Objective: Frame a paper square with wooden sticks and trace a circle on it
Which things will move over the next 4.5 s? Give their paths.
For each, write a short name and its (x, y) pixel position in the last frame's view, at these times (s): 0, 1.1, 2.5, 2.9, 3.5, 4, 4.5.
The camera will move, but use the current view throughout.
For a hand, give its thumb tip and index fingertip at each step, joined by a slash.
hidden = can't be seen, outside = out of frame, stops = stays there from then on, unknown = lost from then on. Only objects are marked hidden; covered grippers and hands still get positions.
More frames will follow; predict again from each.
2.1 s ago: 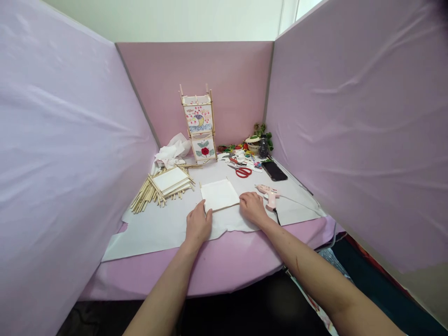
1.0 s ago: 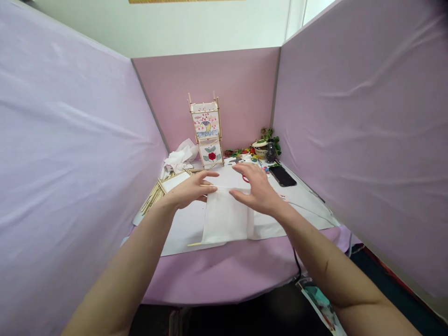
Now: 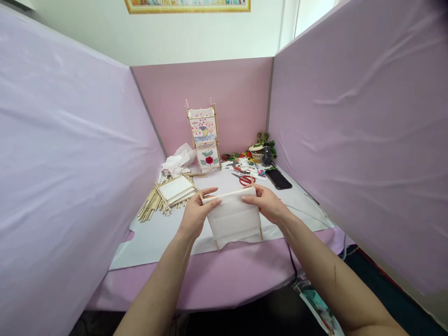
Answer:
white paper square with wooden stick frame: (234, 216) (235, 217) (236, 217) (236, 223) (230, 215) (229, 216) (225, 209)
pink hot glue gun: (273, 202) (273, 202) (273, 202) (273, 202) (273, 202) (267, 202) (242, 212)
left hand: (220, 198)/(216, 188) (225, 202)/(216, 185) (226, 198)/(223, 197) (214, 193)/(221, 195) (215, 209)/(211, 200) (220, 250)/(217, 214) (227, 233)/(217, 207)
right hand: (242, 199)/(240, 191) (247, 194)/(248, 184) (244, 192)/(250, 189) (251, 187)/(247, 187) (273, 207)/(277, 206) (271, 210)/(275, 210) (248, 222)/(247, 215)

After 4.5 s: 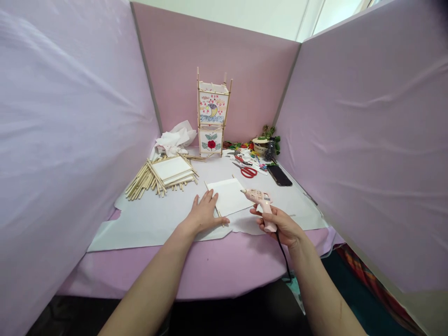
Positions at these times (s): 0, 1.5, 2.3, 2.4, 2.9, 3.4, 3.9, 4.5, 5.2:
pink hot glue gun: (262, 203) (239, 215) (239, 218) (239, 218) (241, 219) (245, 215) (252, 212) (259, 211) (266, 209)
left hand: (229, 222)/(218, 194) (218, 205)/(216, 196) stops
right hand: (260, 213)/(256, 206) (235, 222)/(234, 222) (236, 225)/(236, 224) (236, 226)/(236, 225) (237, 226)/(236, 224) (243, 223)/(242, 224) (248, 220)/(251, 223) (252, 216)/(255, 221) (259, 213)/(262, 219)

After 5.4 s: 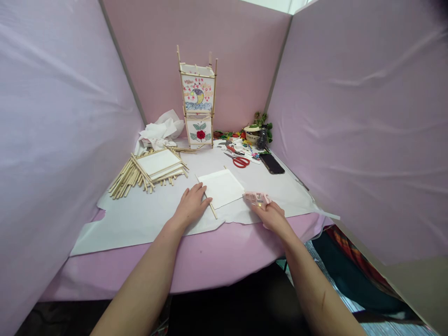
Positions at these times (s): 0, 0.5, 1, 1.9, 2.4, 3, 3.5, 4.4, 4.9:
pink hot glue gun: (258, 199) (260, 198) (258, 194) (260, 197) (268, 189) (273, 182) (276, 186) stops
right hand: (251, 202)/(255, 208) (254, 203)/(257, 207) (251, 197)/(257, 201) (254, 203)/(259, 207) (264, 198)/(271, 205) (264, 184)/(263, 189) (276, 182)/(275, 191) (242, 184)/(238, 185) (244, 185)/(239, 185)

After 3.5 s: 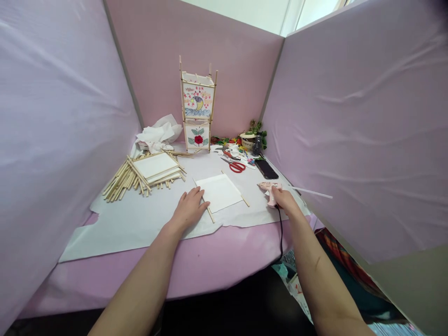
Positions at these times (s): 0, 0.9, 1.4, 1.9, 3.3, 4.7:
right hand: (271, 187)/(270, 195) (239, 188)/(235, 189) (241, 189)/(236, 190) (237, 227)/(228, 219) (228, 223)/(222, 210) (219, 216)/(214, 205)

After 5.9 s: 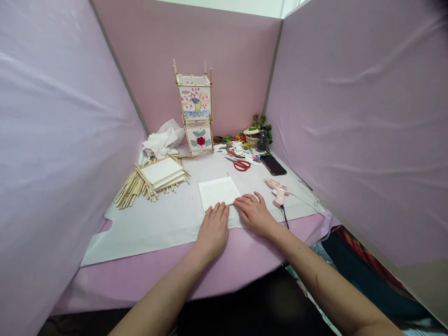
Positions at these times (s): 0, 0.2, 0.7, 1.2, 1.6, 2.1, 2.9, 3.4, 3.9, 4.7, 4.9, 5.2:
white paper square with wooden stick frame: (219, 193) (219, 193) (219, 193) (219, 193) (217, 186) (230, 189) (223, 191) (221, 186) stops
left hand: (222, 224)/(228, 207) (225, 221)/(232, 205) (217, 225)/(217, 208) (214, 222)/(210, 205) (213, 222)/(208, 205) (205, 218)/(199, 202) (217, 193)/(216, 186) (217, 186)/(217, 181) (215, 186)/(210, 184) (202, 180)/(206, 179) (202, 183)/(208, 180) (205, 183)/(209, 181)
right hand: (241, 210)/(233, 205) (237, 210)/(229, 203) (243, 211)/(235, 200) (246, 202)/(242, 197) (240, 186)/(238, 184) (226, 199)/(225, 189) (233, 185)/(227, 179) (221, 186)/(217, 181) (233, 180)/(231, 179) (226, 181)/(221, 179) (215, 188)/(210, 183) (213, 190)/(208, 186)

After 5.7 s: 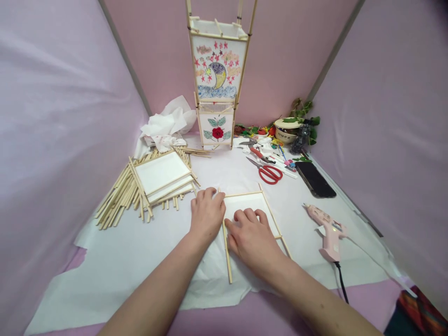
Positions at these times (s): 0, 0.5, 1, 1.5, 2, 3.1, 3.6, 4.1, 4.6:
left hand: (221, 201)/(225, 196) (221, 202)/(225, 197) (234, 211)/(235, 196) (237, 213)/(235, 195) stops
right hand: (231, 233)/(228, 227) (234, 238)/(237, 252) (229, 235)/(241, 228) (251, 234)/(261, 221) (273, 226)/(276, 216) (260, 212)/(261, 198) (270, 227)/(268, 214) (274, 236)/(279, 244) (280, 237)/(280, 248)

